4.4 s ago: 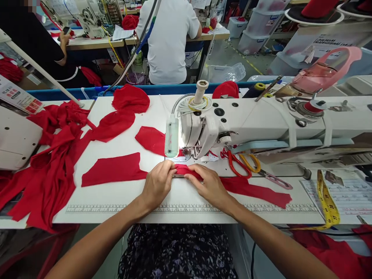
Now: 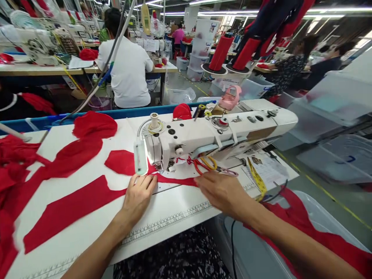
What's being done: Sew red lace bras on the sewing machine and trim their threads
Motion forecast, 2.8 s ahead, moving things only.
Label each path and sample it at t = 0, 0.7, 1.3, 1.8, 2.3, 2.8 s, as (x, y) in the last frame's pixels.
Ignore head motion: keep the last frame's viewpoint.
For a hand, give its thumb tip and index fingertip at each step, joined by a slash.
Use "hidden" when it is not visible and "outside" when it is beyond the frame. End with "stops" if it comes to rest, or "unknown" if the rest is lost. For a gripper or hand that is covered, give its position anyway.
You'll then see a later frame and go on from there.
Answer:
left hand: (146, 183)/(157, 176) (147, 183)/(158, 177) (150, 182)/(155, 178) (150, 183)/(156, 179) (146, 187)/(158, 180) (154, 185)/(160, 180)
right hand: (206, 180)/(202, 181) (198, 170)/(196, 172) (178, 202)/(169, 200) (195, 221)/(187, 218) (228, 184)/(221, 181) (217, 168)/(210, 165)

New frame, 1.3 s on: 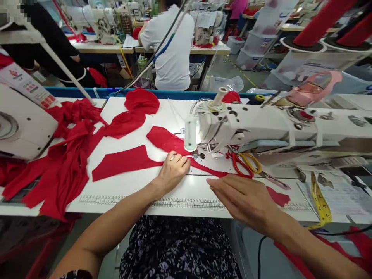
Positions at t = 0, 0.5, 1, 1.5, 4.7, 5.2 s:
small red fabric piece: (166, 140) (166, 140) (166, 140) (166, 140) (162, 135) (156, 136)
metal awl with small handle: hidden hidden hidden hidden (223, 195) (194, 185)
left hand: (185, 162)/(189, 160) (185, 163)/(190, 161) (181, 165)/(193, 163) (188, 166)/(195, 163) (173, 148)/(173, 149) (177, 141)/(177, 144)
right hand: (221, 187)/(212, 182) (231, 212)/(222, 207) (280, 191)/(269, 186) (268, 171)/(256, 165) (231, 184)/(230, 185) (197, 175)/(195, 177)

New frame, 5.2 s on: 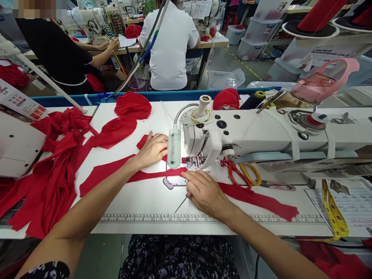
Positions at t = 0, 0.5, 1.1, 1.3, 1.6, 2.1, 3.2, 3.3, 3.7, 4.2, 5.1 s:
long red fabric piece with narrow middle: (179, 171) (180, 170) (181, 171) (181, 173) (181, 167) (186, 170) stops
small red fabric piece: (148, 143) (153, 141) (159, 139) stops
metal awl with small handle: (186, 198) (187, 197) (188, 198) (188, 197) (187, 193) (194, 191) hidden hidden hidden hidden hidden
right hand: (189, 187)/(187, 188) (189, 188)/(188, 188) (190, 187)/(190, 188) (190, 185)/(190, 186) (189, 183)/(190, 183) (198, 180)/(197, 184) (203, 176)/(202, 180) (203, 176)/(203, 180) (203, 176)/(203, 178) (206, 179)/(196, 170) (209, 180)/(196, 171)

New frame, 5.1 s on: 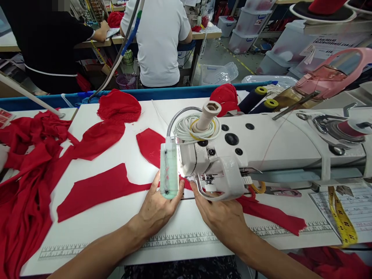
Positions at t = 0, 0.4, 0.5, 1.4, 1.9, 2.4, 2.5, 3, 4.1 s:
left hand: (169, 192)/(182, 186) (169, 192)/(182, 188) (169, 192)/(182, 188) (172, 193)/(183, 186) (172, 195)/(185, 184) (170, 195)/(182, 186) (169, 194)/(182, 187) (170, 194)/(182, 187) (180, 197)/(184, 183)
right hand: (210, 195)/(194, 183) (208, 195)/(193, 182) (209, 195)/(194, 182) (207, 196)/(193, 182) (209, 195)/(193, 182) (210, 195)/(194, 181) (211, 195)/(194, 182) (207, 194)/(194, 184) (202, 195)/(191, 183)

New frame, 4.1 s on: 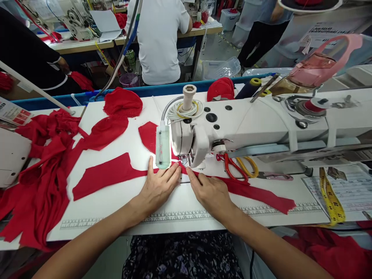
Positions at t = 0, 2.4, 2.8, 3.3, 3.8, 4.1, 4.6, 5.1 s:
right hand: (198, 179)/(188, 168) (203, 180)/(190, 168) (202, 178)/(191, 167) (202, 179)/(191, 167) (202, 178)/(191, 168) (202, 179)/(191, 168) (202, 180)/(190, 168) (197, 176)/(193, 174)

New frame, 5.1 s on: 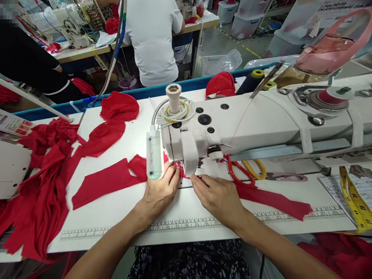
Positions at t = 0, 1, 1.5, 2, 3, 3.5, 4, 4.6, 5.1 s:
left hand: (174, 177)/(181, 167) (175, 179)/(182, 172) (172, 179)/(181, 170) (169, 177)/(180, 169) (169, 175)/(178, 164) stops
right hand: (197, 181)/(193, 179) (203, 184)/(193, 178) (202, 181)/(192, 174) (198, 180)/(198, 184) (207, 183)/(198, 173) (226, 189)/(221, 184) (215, 204)/(209, 194) (222, 184)/(201, 176) (191, 193)/(181, 185)

